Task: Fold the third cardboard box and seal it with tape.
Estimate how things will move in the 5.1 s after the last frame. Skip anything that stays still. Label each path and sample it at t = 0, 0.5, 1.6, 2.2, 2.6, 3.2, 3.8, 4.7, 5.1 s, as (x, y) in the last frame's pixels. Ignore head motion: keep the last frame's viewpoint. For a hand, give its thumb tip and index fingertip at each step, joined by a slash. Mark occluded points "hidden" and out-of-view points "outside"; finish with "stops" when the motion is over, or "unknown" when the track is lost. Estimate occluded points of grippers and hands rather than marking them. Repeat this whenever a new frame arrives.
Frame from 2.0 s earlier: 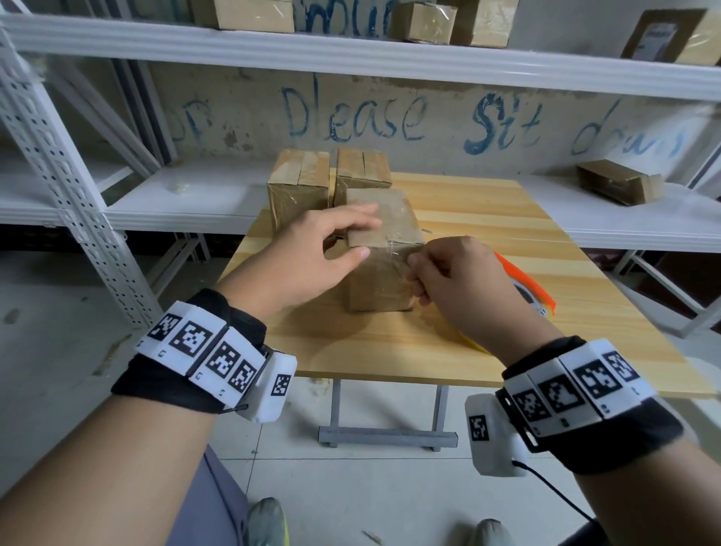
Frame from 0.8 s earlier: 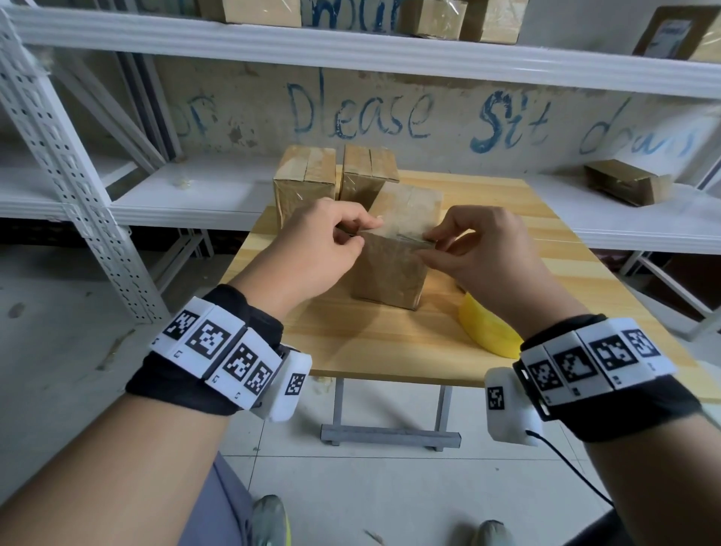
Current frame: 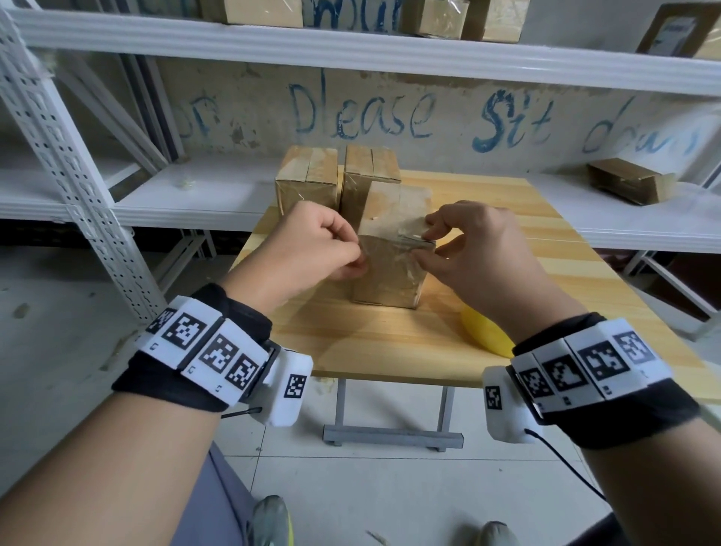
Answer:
left hand: (350, 255)/(359, 250) (361, 244)/(342, 241) (361, 242)/(371, 216) (353, 276)/(367, 218) (352, 278)/(370, 232) (346, 268)/(367, 235) (353, 253)/(370, 226) (373, 248)/(372, 221) (370, 248)/(374, 218)
right hand: (418, 252)/(430, 242) (411, 271)/(430, 240) (416, 242)/(411, 228) (396, 261)/(411, 250) (402, 258)/(415, 245) (429, 251)/(415, 228) (417, 245)/(416, 229) (414, 246)/(411, 241) (422, 246)/(412, 240)

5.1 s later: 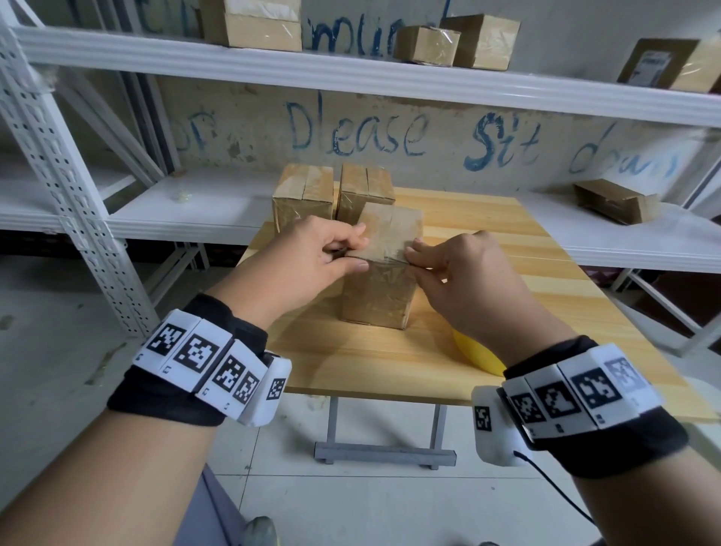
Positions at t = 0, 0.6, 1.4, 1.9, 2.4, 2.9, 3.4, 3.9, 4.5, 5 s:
small brown cardboard box: (382, 265) (391, 277) (390, 291) (385, 293) (387, 294) (400, 290) (408, 286) (414, 278) (427, 272) (396, 271)
orange tape dispenser with yellowish tape roll: (478, 348) (478, 348) (478, 348) (478, 348) (478, 348) (478, 348) (498, 316) (496, 309) (507, 257) (517, 257)
left hand: (365, 267)/(369, 237) (354, 279)/(375, 225) (349, 269)/(374, 232) (354, 274)/(377, 231) (344, 272)/(376, 235) (358, 240)/(372, 214) (409, 303)/(407, 243) (411, 293)/(407, 248) (428, 295)/(439, 240) (405, 302)/(429, 233)
right hand: (416, 266)/(406, 260) (441, 267)/(426, 240) (394, 307)/(378, 260) (394, 303)/(363, 275) (407, 298)/(408, 282) (484, 272)/(479, 286) (525, 316)/(555, 299) (509, 306)/(538, 319) (528, 255)/(553, 243) (539, 258)/(545, 232)

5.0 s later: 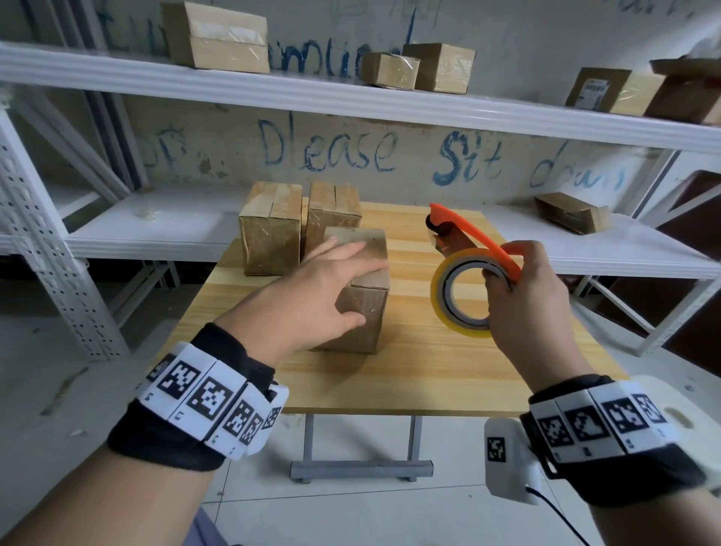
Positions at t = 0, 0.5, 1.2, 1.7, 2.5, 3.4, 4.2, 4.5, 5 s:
orange tape dispenser with yellowish tape roll: (471, 271) (439, 267) (427, 272) (426, 276) (422, 276) (449, 277) (459, 287) (457, 288) (454, 283)
left hand: (369, 317)/(390, 250) (338, 219)/(360, 226) (334, 253)/(358, 248) (341, 251)/(359, 252) (332, 260)/(348, 273) (290, 247)/(295, 248) (322, 271)/(309, 260) (316, 269)/(300, 256) (304, 268)/(309, 267)
right hand: (493, 271)/(497, 247) (477, 286)/(463, 236) (466, 290)/(452, 237) (463, 291)/(449, 240) (464, 295)/(444, 241) (495, 289)/(474, 232) (496, 292)/(475, 242) stops

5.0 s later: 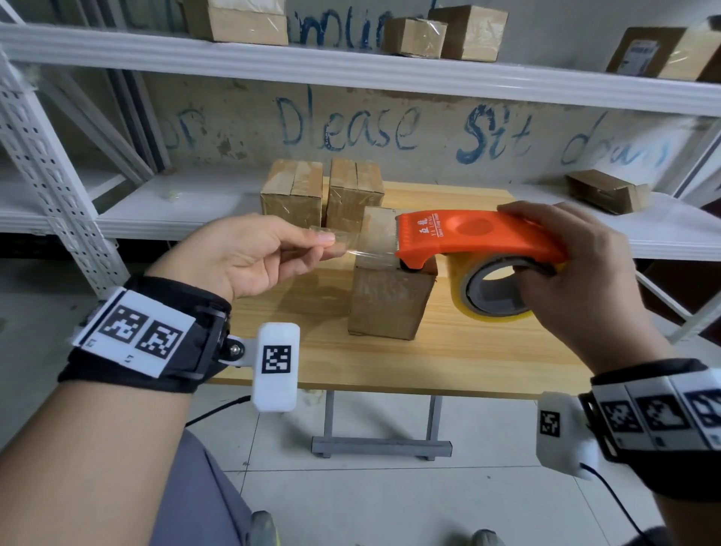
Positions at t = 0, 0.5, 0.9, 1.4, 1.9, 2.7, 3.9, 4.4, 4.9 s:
small brown cardboard box: (391, 271) (391, 271) (391, 271) (391, 271) (391, 271) (375, 270) (370, 270) (367, 271) (364, 272)
orange tape dispenser with yellowish tape roll: (484, 259) (508, 266) (500, 268) (494, 269) (483, 269) (479, 277) (518, 286) (481, 288) (475, 279)
left hand: (327, 244)/(332, 244) (320, 251)/(324, 250) (340, 285)/(349, 287) (336, 295)/(347, 285) (338, 222)/(351, 219) (383, 297)/(389, 224) (377, 293)/(386, 222) stops
right hand: (530, 270)/(507, 213) (553, 280)/(530, 223) (548, 281)/(524, 223) (540, 284)/(515, 226) (528, 285)/(505, 228) (527, 295)/(493, 236) (567, 303)/(533, 260) (513, 299)/(490, 255) (521, 278)/(483, 243)

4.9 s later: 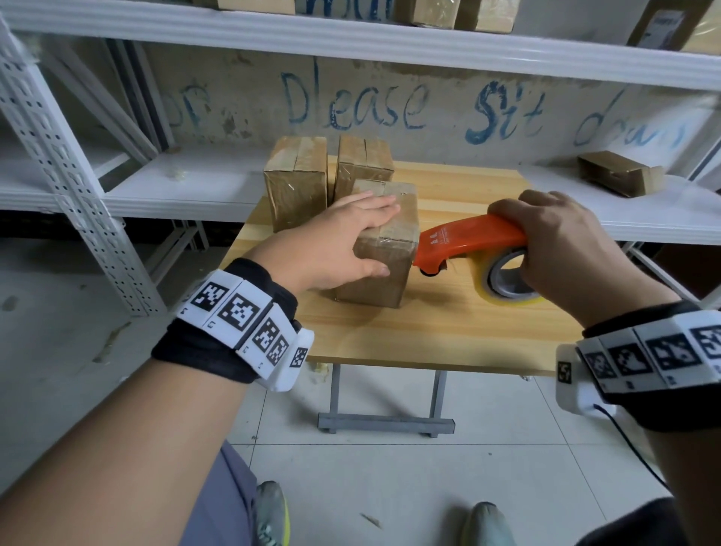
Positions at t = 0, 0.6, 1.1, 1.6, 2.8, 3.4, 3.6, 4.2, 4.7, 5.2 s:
orange tape dispenser with yellowish tape roll: (487, 254) (488, 261) (470, 278) (491, 287) (474, 310) stops
left hand: (388, 268)/(397, 198) (387, 269)/(398, 197) (383, 267)/(397, 197) (401, 220)/(400, 197) (362, 229)/(336, 225) (340, 237)/(336, 262) (352, 235)/(335, 264) (348, 234)/(328, 261) (351, 243)/(364, 220) (350, 242)/(363, 223)
right hand: (532, 255)/(495, 219) (533, 254)/(482, 230) (497, 260)/(459, 251) (504, 278)/(528, 288) (411, 244)/(426, 273) (421, 247)/(438, 279) (420, 248)/(444, 282) (424, 243)/(437, 278) (434, 248)/(411, 221) (438, 260)/(414, 226)

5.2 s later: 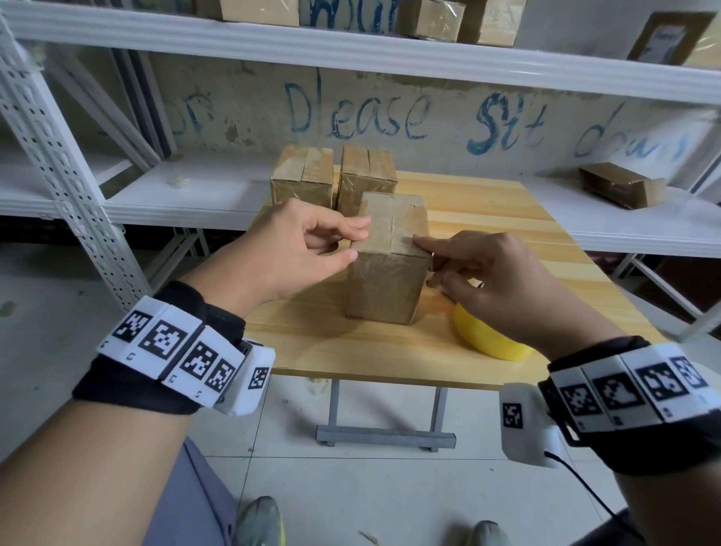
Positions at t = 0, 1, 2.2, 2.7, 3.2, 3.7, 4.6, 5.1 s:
left hand: (352, 255)/(366, 236) (354, 263)/(365, 235) (361, 279)/(367, 234) (354, 265)/(371, 228) (365, 274)/(375, 246) (391, 278)/(376, 201) (359, 277)/(400, 212) (366, 290)/(372, 219)
right hand: (442, 275)/(417, 240) (408, 266)/(418, 256) (405, 275)/(415, 250) (403, 268)/(414, 242) (408, 268)/(415, 239) (421, 263)/(411, 255) (426, 266)/(416, 244) (428, 258)/(415, 246)

